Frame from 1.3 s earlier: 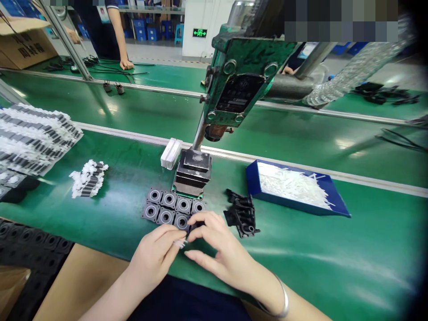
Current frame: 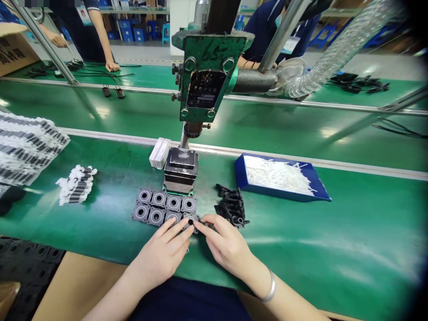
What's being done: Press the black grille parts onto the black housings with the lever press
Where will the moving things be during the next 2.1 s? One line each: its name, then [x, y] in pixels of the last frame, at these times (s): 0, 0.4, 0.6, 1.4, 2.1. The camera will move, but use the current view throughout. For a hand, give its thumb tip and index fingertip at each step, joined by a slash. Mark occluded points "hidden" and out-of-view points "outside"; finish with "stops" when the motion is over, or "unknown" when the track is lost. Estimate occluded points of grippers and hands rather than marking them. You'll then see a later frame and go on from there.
small white ring: [187, 251] [149, 239] [151, 242] [117, 227] [105, 212]
left hand: [186, 248]/[192, 242] [151, 234]/[156, 237] [150, 234]/[154, 238] [124, 217]/[117, 220] [107, 204]/[106, 206]
right hand: [210, 232]/[193, 223] [187, 232]/[190, 199] [182, 233]/[187, 201] [179, 231]/[182, 202] [183, 231]/[186, 202]

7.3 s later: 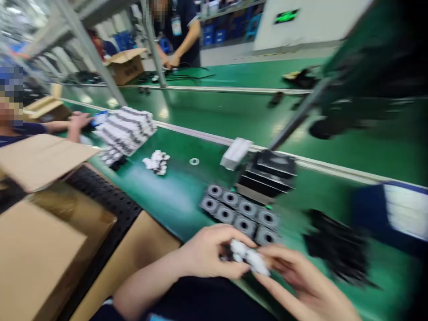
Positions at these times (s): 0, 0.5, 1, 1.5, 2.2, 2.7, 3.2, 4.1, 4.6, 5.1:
handful of white and black impeller rotors: [245, 255] [225, 232] [238, 245] [252, 267] [248, 245] [223, 223] [232, 233] [226, 223] [205, 214] [206, 184]
left hand: [250, 273]/[257, 250] [238, 239]/[231, 223] [249, 257]/[243, 230] [261, 275]/[253, 252] [251, 250]/[248, 225] [229, 226]/[224, 206] [237, 235]/[229, 215] [226, 232]/[222, 214] [210, 216]/[212, 214] [213, 187]/[216, 178]

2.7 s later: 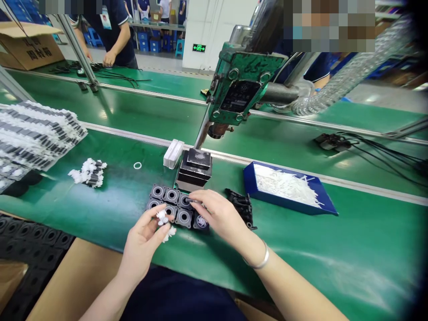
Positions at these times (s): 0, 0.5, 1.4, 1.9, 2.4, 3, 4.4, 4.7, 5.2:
handful of white and black impeller rotors: [165, 223] [171, 230] [167, 222] [148, 219] [147, 189] [157, 192] stops
pair of white and black impeller rotors: hidden hidden hidden hidden hidden hidden [77, 184] [81, 186] [85, 175]
left hand: [168, 224]/[164, 206] [173, 231]/[167, 214] [166, 231]/[163, 214] [151, 221]/[154, 217] [152, 190]/[155, 181] [149, 191]/[153, 179] [87, 183]/[67, 179] [90, 185]/[71, 182] [93, 175]/[85, 172]
right hand: [194, 205]/[189, 200] [171, 256]/[168, 217] [175, 240]/[168, 215] [172, 194]/[169, 191] [167, 201]/[164, 193] [176, 200]/[171, 192] [197, 211]/[192, 206] [203, 217]/[199, 208] [209, 219]/[204, 210]

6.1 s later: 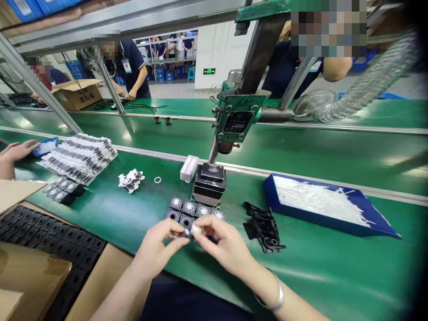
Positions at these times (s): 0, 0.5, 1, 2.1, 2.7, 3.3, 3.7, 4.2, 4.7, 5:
pair of white and black impeller rotors: [191, 231] [178, 217] [182, 217] hidden hidden hidden hidden hidden hidden hidden
blue tray of white pins: [321, 204] [321, 204] [321, 204] [269, 187] [272, 189] stops
thin white pin: hidden hidden hidden hidden hidden [253, 181] [252, 188] [185, 197] [176, 198] [175, 199]
thin white pin: hidden hidden hidden hidden hidden [273, 191] [296, 185] [215, 211] [193, 206] [192, 206]
left hand: [183, 236]/[181, 234] [172, 214]/[179, 208] [179, 222]/[179, 203] [210, 232]/[216, 216] [248, 202]/[255, 196] [254, 185]/[252, 185] [257, 182]/[252, 187] [188, 190]/[180, 195] [178, 192]/[172, 197] [179, 192]/[172, 197]
right hand: [197, 229]/[195, 228] [184, 228]/[184, 221] [303, 186]/[301, 184] [312, 185]/[307, 187] [265, 181]/[264, 185] [270, 191]/[271, 196] [300, 177]/[292, 186] [214, 199]/[215, 206] [190, 195]/[190, 202] [189, 196]/[188, 201]

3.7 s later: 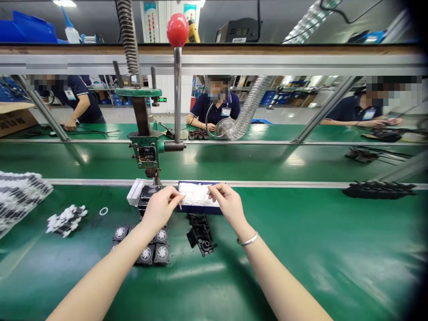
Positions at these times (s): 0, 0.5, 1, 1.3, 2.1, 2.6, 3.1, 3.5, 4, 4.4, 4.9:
block of four black housings: outside outside outside outside outside outside outside outside outside outside [55, 264]
thin white pin: [180, 202] [125, 226] [119, 228] [118, 230] [119, 230] hidden hidden hidden hidden hidden hidden
thin white pin: [208, 193] [152, 232] [134, 233] [134, 233] [141, 233] [146, 229] [141, 236] hidden hidden hidden hidden
left hand: [183, 197]/[180, 202] [127, 217]/[120, 225] [121, 221]/[115, 229] [122, 222]/[115, 229] [120, 230]/[124, 223] [134, 227]/[135, 230] [121, 229]/[124, 225] outside outside outside [72, 248]/[65, 235]
right hand: [207, 188]/[208, 195] [150, 221]/[152, 227] [130, 222]/[132, 229] [131, 223]/[131, 228] [136, 229]/[130, 227] [147, 223]/[143, 225] [141, 235]/[142, 237] [146, 234]/[148, 223] unknown

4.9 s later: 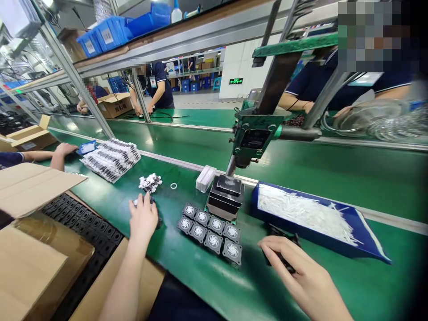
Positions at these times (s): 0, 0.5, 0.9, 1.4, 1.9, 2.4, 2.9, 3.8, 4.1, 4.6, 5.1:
block of eight black housings: [209, 232] [209, 232] [209, 232] [209, 232] [208, 229] [196, 223] [208, 228] [225, 242] stops
block of four black housings: [145, 210] [164, 211] [167, 210] [167, 208] [169, 204] [169, 205] [172, 208] [180, 217] [176, 211] [183, 217] [183, 219]
left hand: [153, 204]/[149, 192] [168, 195]/[165, 184] [175, 212]/[182, 202] [173, 206]/[178, 198] [180, 202]/[181, 190] [171, 221]/[171, 191] [174, 229]/[180, 195] [199, 254]/[201, 209] [224, 268]/[230, 221] [202, 250]/[205, 203] [185, 238]/[187, 199]
right hand: [267, 250]/[262, 251] [295, 270]/[286, 268] [276, 256]/[269, 257] [264, 248]/[259, 250] [215, 228]/[213, 209] [183, 232]/[181, 196] [209, 243]/[208, 209] [231, 265]/[235, 228] [229, 262]/[233, 224] [234, 260]/[237, 225] [233, 259]/[237, 225]

